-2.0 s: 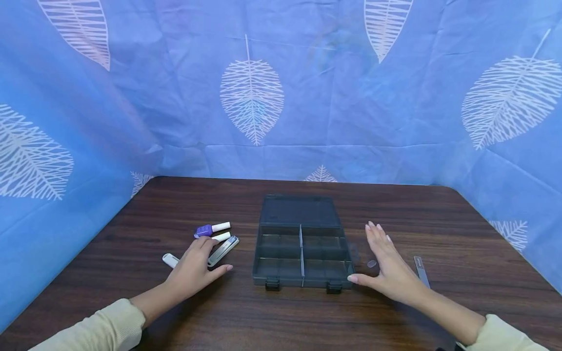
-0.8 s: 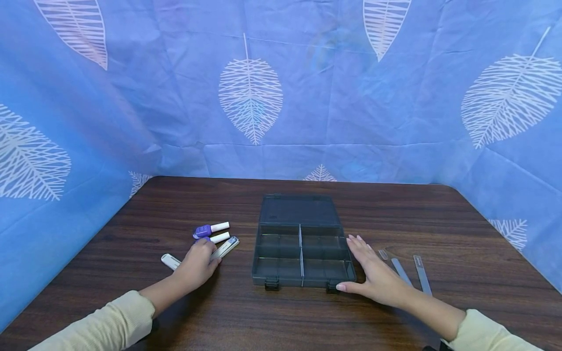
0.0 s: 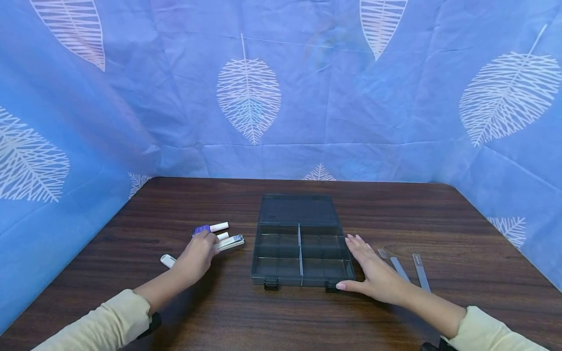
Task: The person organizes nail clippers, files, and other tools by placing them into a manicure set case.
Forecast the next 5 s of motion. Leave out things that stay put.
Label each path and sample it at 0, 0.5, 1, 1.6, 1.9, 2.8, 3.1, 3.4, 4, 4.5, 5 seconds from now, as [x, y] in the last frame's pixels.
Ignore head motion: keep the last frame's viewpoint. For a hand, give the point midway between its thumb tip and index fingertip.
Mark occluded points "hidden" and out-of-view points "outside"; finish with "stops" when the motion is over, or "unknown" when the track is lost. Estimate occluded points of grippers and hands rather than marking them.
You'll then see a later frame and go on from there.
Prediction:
silver nail clipper: [227, 244] [244, 235] [267, 230] [279, 237] stops
left hand: [224, 249] [240, 241] [264, 233] [278, 239] [277, 242] [271, 233] [250, 238] [237, 244] [212, 256] [194, 264] [180, 265]

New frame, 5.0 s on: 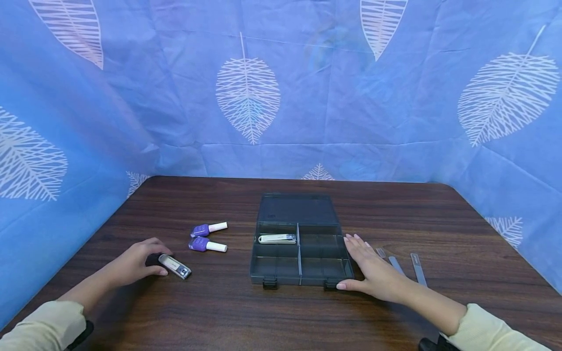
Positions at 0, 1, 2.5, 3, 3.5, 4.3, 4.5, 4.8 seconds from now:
silver nail clipper: [175, 266] [181, 263] [221, 248] [241, 239] [262, 232] [277, 239] stops
left hand: [178, 265] [176, 268] [218, 251] [239, 243] [261, 235] [279, 243] [276, 244] [274, 242]

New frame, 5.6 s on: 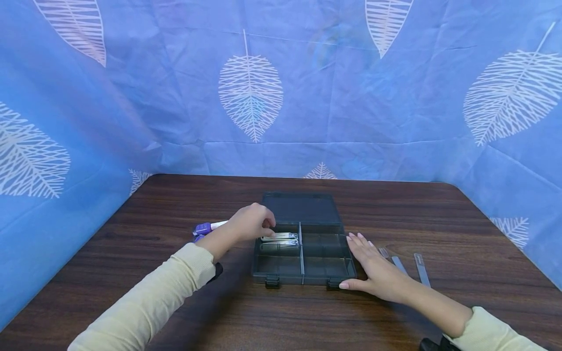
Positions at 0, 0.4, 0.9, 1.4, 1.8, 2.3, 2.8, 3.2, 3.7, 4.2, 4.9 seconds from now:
purple nail polish bottle with white cap: [206, 242] [206, 242] [206, 242] [210, 244] [211, 239] [212, 240] [218, 243] [222, 240] [239, 244] [261, 246] [280, 254]
left hand: [281, 233] [264, 227] [226, 227] [214, 238] [211, 244] [209, 245] [214, 245] [218, 243] [234, 248] [257, 250] [277, 256]

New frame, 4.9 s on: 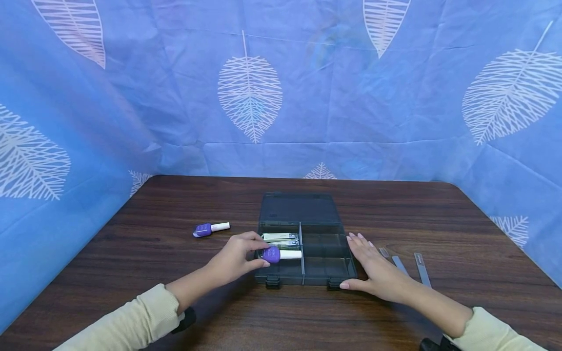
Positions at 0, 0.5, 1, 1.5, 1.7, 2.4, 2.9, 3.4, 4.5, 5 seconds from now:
left hand: [277, 257] [275, 264] [272, 265] [266, 246] [253, 237] [218, 224] [210, 231] [209, 232] [212, 229] [216, 231]

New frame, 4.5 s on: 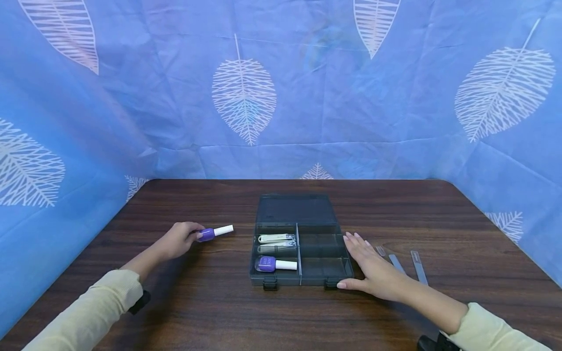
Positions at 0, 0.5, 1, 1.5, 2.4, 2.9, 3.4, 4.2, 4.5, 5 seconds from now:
purple nail polish bottle with white cap: [214, 233] [218, 233] [232, 239] [251, 249] [276, 264] [275, 271] stops
left hand: [209, 232] [212, 234] [226, 239] [245, 248] [271, 260] [270, 269] [269, 269] [275, 247] [272, 251] unknown

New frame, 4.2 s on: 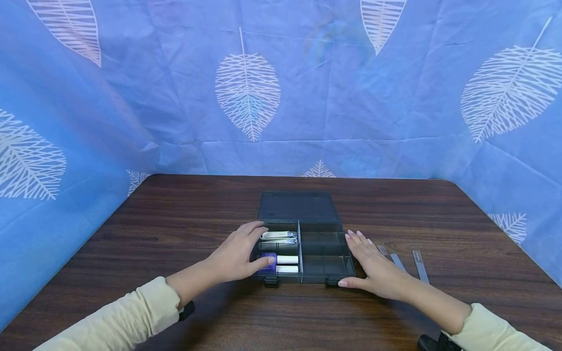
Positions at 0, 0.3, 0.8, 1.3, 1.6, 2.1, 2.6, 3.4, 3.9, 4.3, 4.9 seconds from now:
small clear artificial nail tip: hidden hidden hidden hidden [371, 258] [371, 258] [371, 249] [370, 234] [342, 237] [319, 252] [315, 267]

